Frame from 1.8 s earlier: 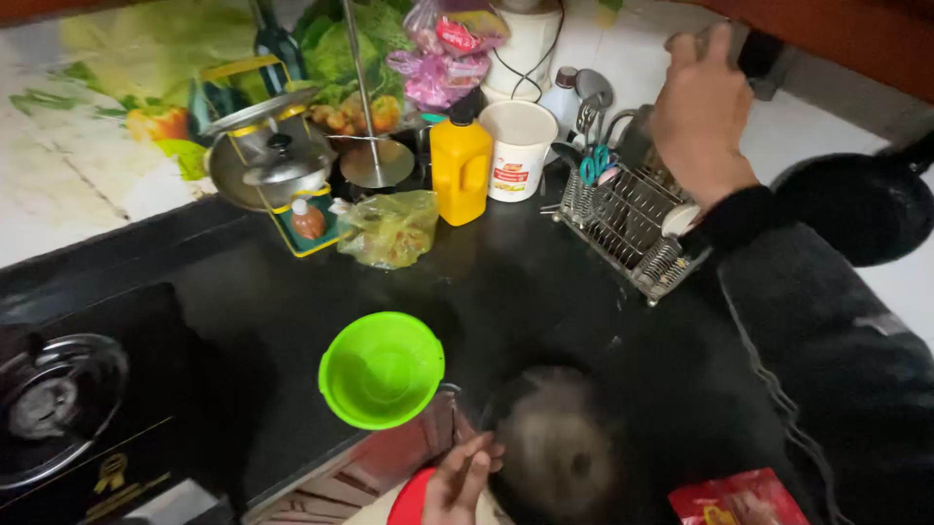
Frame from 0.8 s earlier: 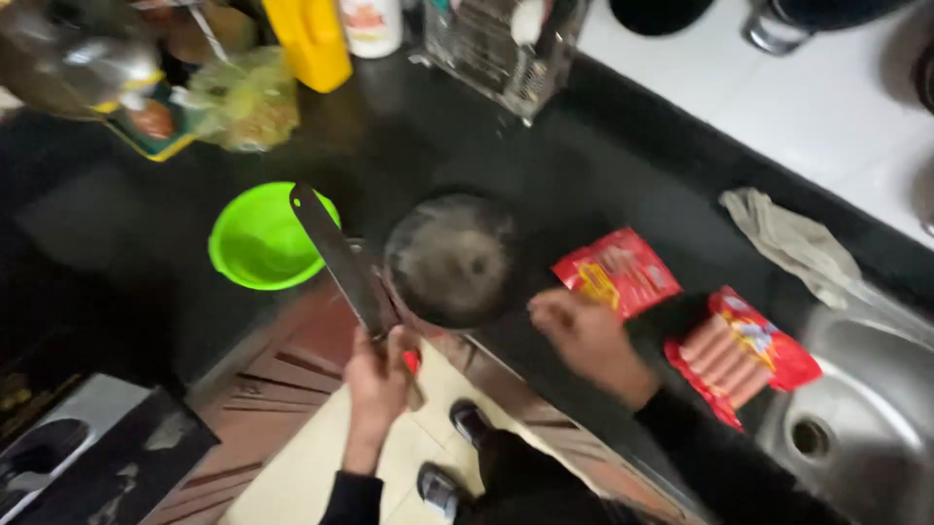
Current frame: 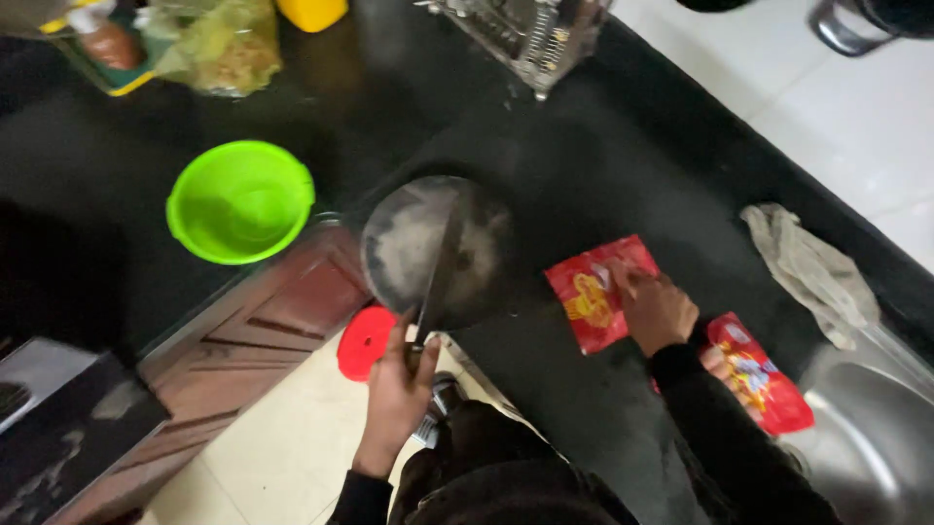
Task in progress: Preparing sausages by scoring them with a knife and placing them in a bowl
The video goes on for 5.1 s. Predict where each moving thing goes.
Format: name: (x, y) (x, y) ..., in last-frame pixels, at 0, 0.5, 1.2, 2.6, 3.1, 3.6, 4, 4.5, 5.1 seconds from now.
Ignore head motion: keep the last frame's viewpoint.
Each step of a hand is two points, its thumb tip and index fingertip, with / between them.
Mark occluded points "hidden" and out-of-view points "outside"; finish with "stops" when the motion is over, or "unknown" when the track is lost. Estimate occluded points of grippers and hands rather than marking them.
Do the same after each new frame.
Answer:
cleaver knife with wooden handle: (441, 274) (378, 286) (408, 265) (435, 274) (435, 268) (433, 262) (441, 274) (447, 273) (454, 275)
pink sausage: hidden hidden (648, 302) (429, 267) (432, 265) stops
left hand: (437, 344)/(416, 309) (386, 353)/(373, 336) (407, 327)/(395, 300) (431, 349)/(422, 324) (431, 344)/(425, 326) (430, 334)/(424, 315) (435, 351)/(430, 333) (439, 353)/(431, 334) (442, 350)/(439, 329)
right hand: (612, 272)/(632, 279) (604, 303)/(631, 297) (646, 305)/(646, 290) (433, 281)/(433, 272) (437, 283)/(440, 274) (445, 279)/(445, 270) (451, 282)/(451, 274) (455, 293)/(452, 278) (463, 298)/(459, 286)

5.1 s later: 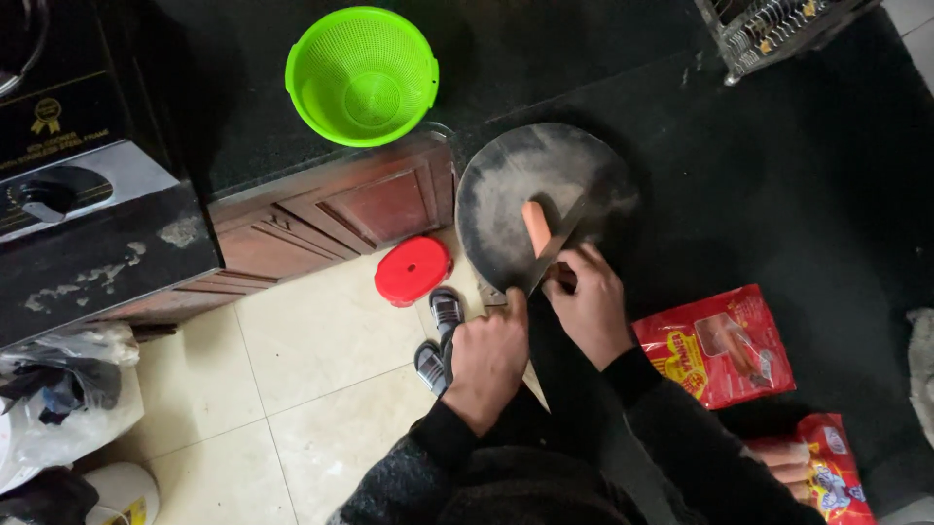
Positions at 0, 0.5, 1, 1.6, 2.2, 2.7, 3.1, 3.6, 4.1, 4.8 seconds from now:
cleaver knife with wooden handle: (553, 249) (553, 263) (517, 263) (516, 257) (556, 239) (557, 245) (558, 247) (558, 255) (558, 271) (334, 254)
pink sausage: (540, 233) (540, 234) (538, 233) (554, 234) (556, 233) (554, 232) (552, 233) (549, 233) (547, 238) (399, 96)
left hand: (507, 323)/(512, 299) (506, 335)/(511, 324) (483, 336)/(485, 296) (489, 319)/(490, 301) (507, 314)/(512, 288) (509, 324)/(513, 295) (509, 321)/(516, 296) (513, 320)/(516, 316) (511, 334)/(515, 329) (339, 330)/(334, 320)
right hand: (552, 278)/(554, 265) (558, 278)/(560, 271) (555, 282)/(550, 273) (554, 261)/(573, 249) (557, 256)/(559, 242) (559, 258)/(559, 247) (563, 277)/(563, 260) (568, 283)/(562, 270) (565, 282)/(566, 276) (398, 91)/(411, 85)

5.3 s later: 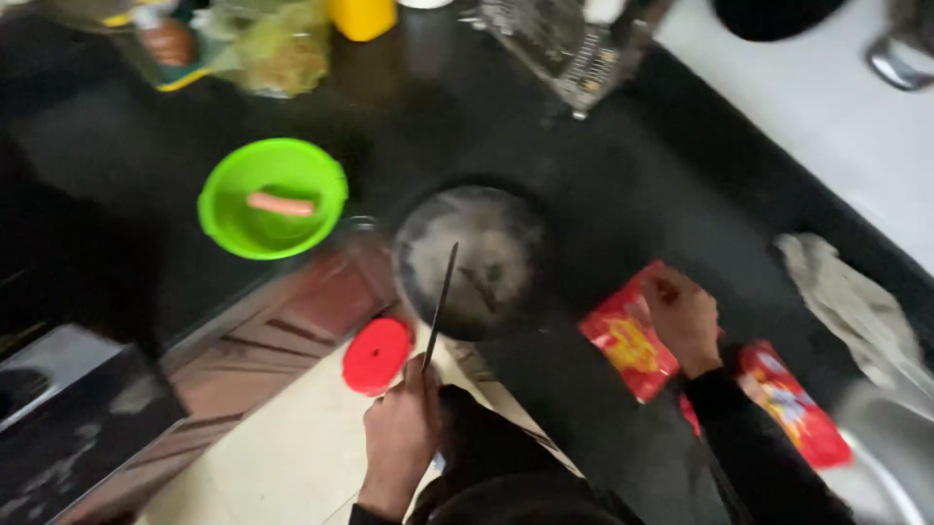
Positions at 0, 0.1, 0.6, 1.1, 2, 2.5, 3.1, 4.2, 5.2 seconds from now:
cleaver knife with wooden handle: (439, 309) (477, 307) (509, 325) (518, 326) (444, 293) (475, 282) (483, 281) (496, 299) (443, 299)
pink sausage: hidden hidden hidden (654, 312) (480, 268) stops
red sausage packet with yellow logo: (639, 331) (643, 330) (647, 326) (647, 329) (651, 315) stops
left hand: (432, 376)/(426, 367) (464, 372)/(455, 363) (499, 381)/(491, 377) (510, 378)/(498, 372) (447, 350)/(437, 345) (463, 353)/(456, 333) (470, 360)/(466, 344) (477, 374)/(467, 342) (443, 366)/(435, 351)
right hand: (647, 284)/(645, 279) (673, 314)/(666, 309) (640, 316)/(643, 298) (658, 324)/(663, 318) (491, 285)/(489, 280) (489, 287)/(474, 258) (488, 283)/(482, 256) (502, 301)/(500, 289) (490, 296)/(499, 282)

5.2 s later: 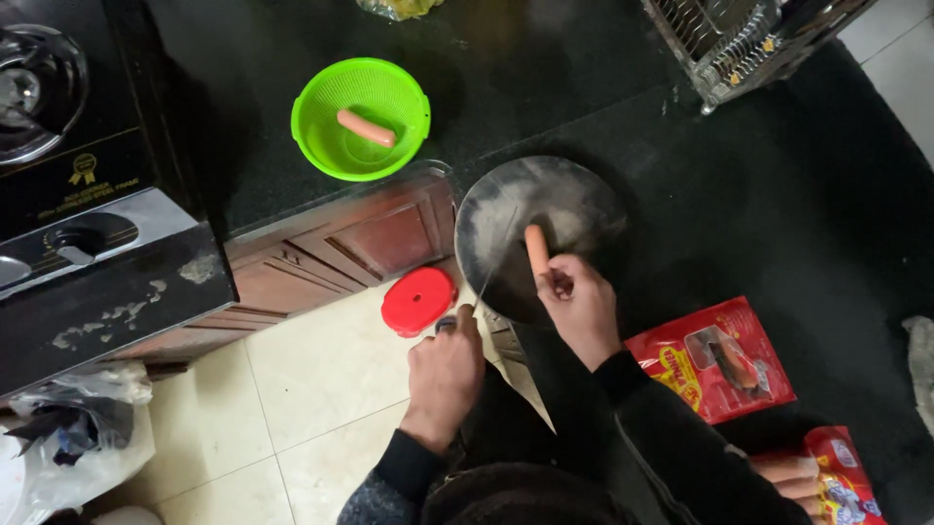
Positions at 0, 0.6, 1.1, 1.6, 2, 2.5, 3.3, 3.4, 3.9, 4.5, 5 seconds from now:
cleaver knife with wooden handle: (490, 268) (535, 260) (542, 263) (543, 272) (544, 277) (544, 289) (408, 268) (384, 275) (447, 273) (593, 346) (597, 354)
pink sausage: (539, 255) (543, 252) (544, 252) (542, 253) (540, 251) (539, 255) (474, 205) (441, 160) (375, 126) stops
left hand: (470, 333)/(467, 317) (496, 334)/(500, 306) (501, 334)/(502, 306) (497, 342)/(505, 331) (501, 341)/(507, 332) (500, 359)/(502, 328) (405, 342)/(399, 341) (383, 346)/(379, 339) (439, 350)/(431, 338) (569, 391)/(563, 385) (561, 401)/(570, 390)
right hand: (539, 279)/(553, 268) (547, 278)/(548, 266) (546, 277)/(550, 250) (552, 283)/(553, 272) (555, 294)/(553, 277) (555, 292)/(559, 287) (464, 210)/(476, 203) (433, 164)/(440, 160) (612, 231)/(613, 215) (723, 372)/(714, 348) (715, 352)/(719, 343)

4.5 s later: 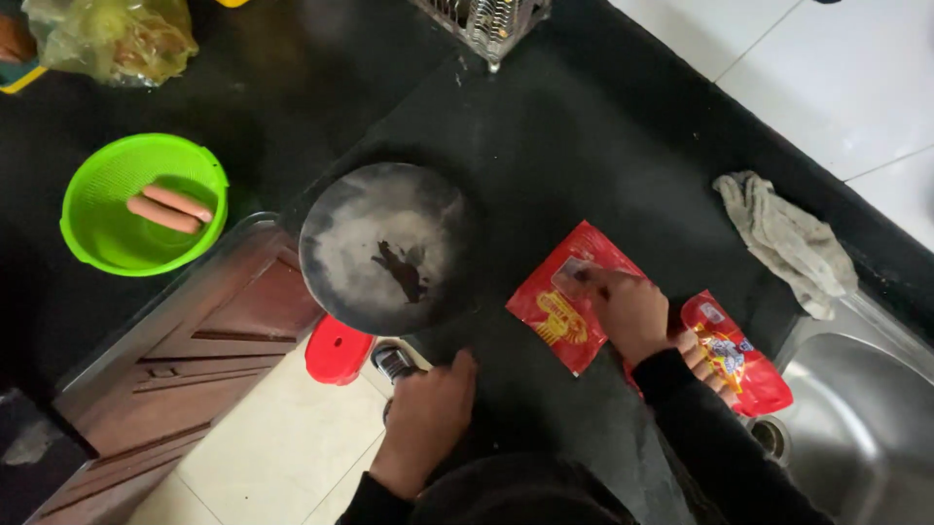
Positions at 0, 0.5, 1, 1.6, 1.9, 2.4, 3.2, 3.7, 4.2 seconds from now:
cleaver knife with wooden handle: (474, 324) (485, 327) (481, 325) (328, 310) (358, 292) (373, 271) (391, 286) (396, 289) (399, 292)
pink sausage: hidden (581, 278) (605, 290) (374, 259) (371, 265) stops
left hand: (468, 375)/(462, 373) (470, 386)/(475, 372) (472, 385)/(474, 376) (336, 378)/(333, 381) (353, 375)/(349, 349) (373, 360)/(366, 333) (383, 378)/(379, 357) (387, 377)/(381, 354) (392, 380)/(375, 342)
right hand: (596, 292)/(582, 273) (585, 276)/(587, 266) (603, 301)/(595, 281) (367, 267)/(383, 258) (390, 286)/(378, 276) (387, 285)/(383, 275) (393, 287)/(391, 274) (406, 294)/(407, 289) (409, 294)/(402, 290)

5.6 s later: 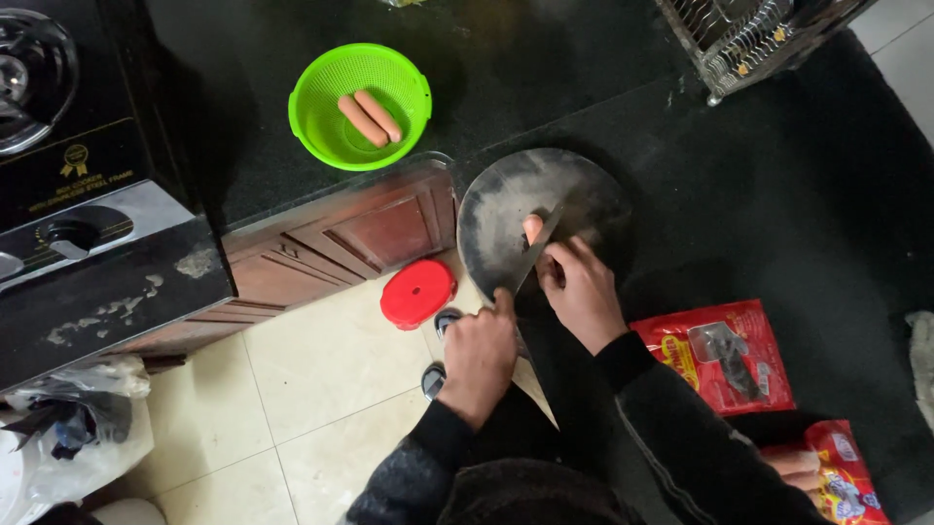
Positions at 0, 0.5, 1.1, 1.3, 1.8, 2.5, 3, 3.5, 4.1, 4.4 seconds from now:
cleaver knife with wooden handle: (534, 251) (540, 258) (545, 267) (544, 277) (543, 284) (403, 273) (387, 267) (555, 327) hidden hidden
pink sausage: (539, 244) (538, 242) (538, 241) (537, 245) (537, 245) (492, 204) (384, 95) stops
red sausage packet with yellow logo: (714, 359) (714, 359) (714, 359) (714, 359) (714, 359) (714, 359) (714, 359) (714, 359) (737, 372) (736, 368)
left hand: (495, 322)/(499, 297) (500, 332)/(504, 308) (502, 332)/(508, 322) (499, 346)/(505, 337) (496, 354)/(500, 318) (404, 343)/(399, 347) (383, 335)/(378, 337) (516, 375)/(521, 372) (549, 402)/(558, 395) (543, 406)/(551, 404)
right hand: (546, 271)/(544, 254) (547, 274)/(549, 267) (552, 289)/(550, 283) (547, 288)/(551, 272) (553, 294)/(553, 278) (466, 184)/(491, 245) (470, 179)/(481, 159) (758, 381)/(750, 380) (684, 356)/(680, 346) (708, 363)/(707, 385)

